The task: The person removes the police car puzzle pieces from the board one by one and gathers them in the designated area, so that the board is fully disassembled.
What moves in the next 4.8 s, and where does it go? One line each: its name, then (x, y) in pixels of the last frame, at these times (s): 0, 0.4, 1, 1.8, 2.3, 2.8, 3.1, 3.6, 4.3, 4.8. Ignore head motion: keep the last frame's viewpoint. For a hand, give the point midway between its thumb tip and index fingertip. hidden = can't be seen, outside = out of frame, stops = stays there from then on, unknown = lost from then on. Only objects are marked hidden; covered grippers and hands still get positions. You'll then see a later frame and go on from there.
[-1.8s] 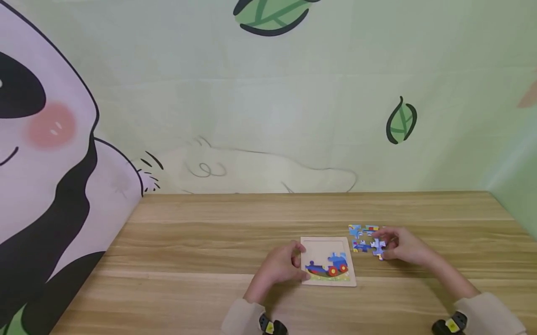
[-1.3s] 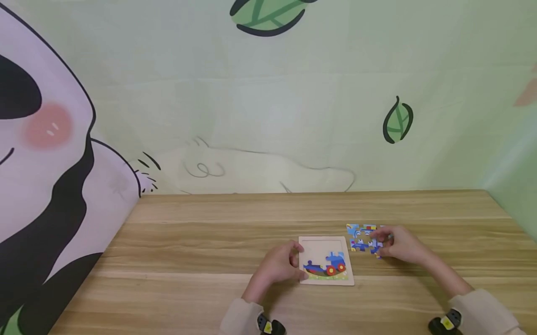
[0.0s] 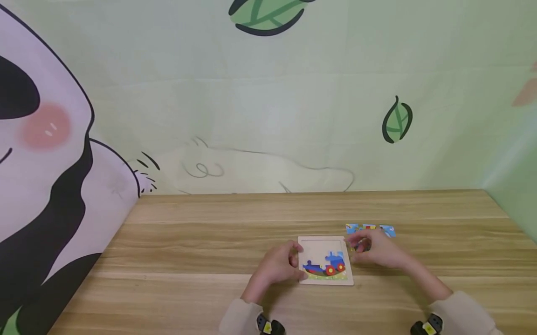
light blue edge puzzle piece: (336, 259) (336, 259) (336, 258) (341, 253) (361, 248) (386, 244) (394, 244) stops
right hand: (339, 244) (329, 250) (329, 252) (333, 245) (354, 240) (376, 238) (382, 237) (383, 241) (383, 242) (368, 240)

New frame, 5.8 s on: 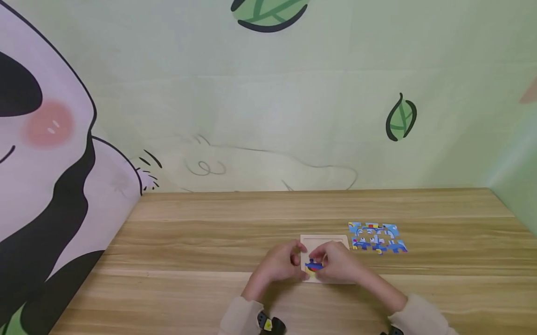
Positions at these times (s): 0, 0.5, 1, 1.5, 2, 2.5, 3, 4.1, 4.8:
blue, red and green corner puzzle piece: (313, 268) (314, 268) (314, 268) (315, 266) (353, 259) (363, 264) (364, 263) hidden hidden
right hand: (308, 259) (307, 260) (307, 262) (310, 259) (342, 253) (353, 256) (354, 257) (325, 256) (321, 263)

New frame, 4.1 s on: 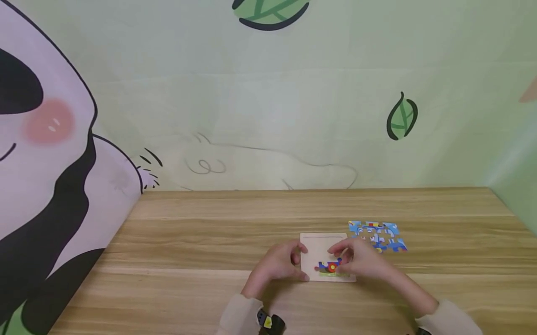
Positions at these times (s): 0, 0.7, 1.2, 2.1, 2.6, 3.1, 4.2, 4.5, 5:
edge puzzle piece with red wheel: (327, 269) (326, 269) (326, 269) (326, 269) (329, 268) (366, 253) (389, 264) (385, 262) (385, 262)
right hand: (325, 255) (321, 261) (321, 261) (321, 261) (323, 261) (355, 246) (378, 258) (373, 257) (373, 258)

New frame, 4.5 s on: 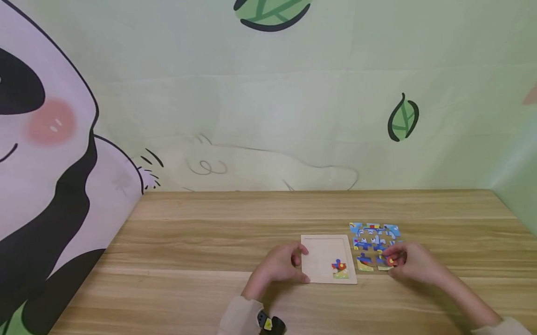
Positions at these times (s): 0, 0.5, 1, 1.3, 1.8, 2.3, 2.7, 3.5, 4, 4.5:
corner puzzle piece with red wheel: (340, 269) (340, 269) (340, 269) (340, 269) (339, 269) (339, 269) (343, 268) (400, 262) (409, 265) hidden
right hand: (374, 259) (374, 259) (358, 258) (335, 260) (328, 263) (329, 264) (333, 262) (382, 253) (392, 257) unknown

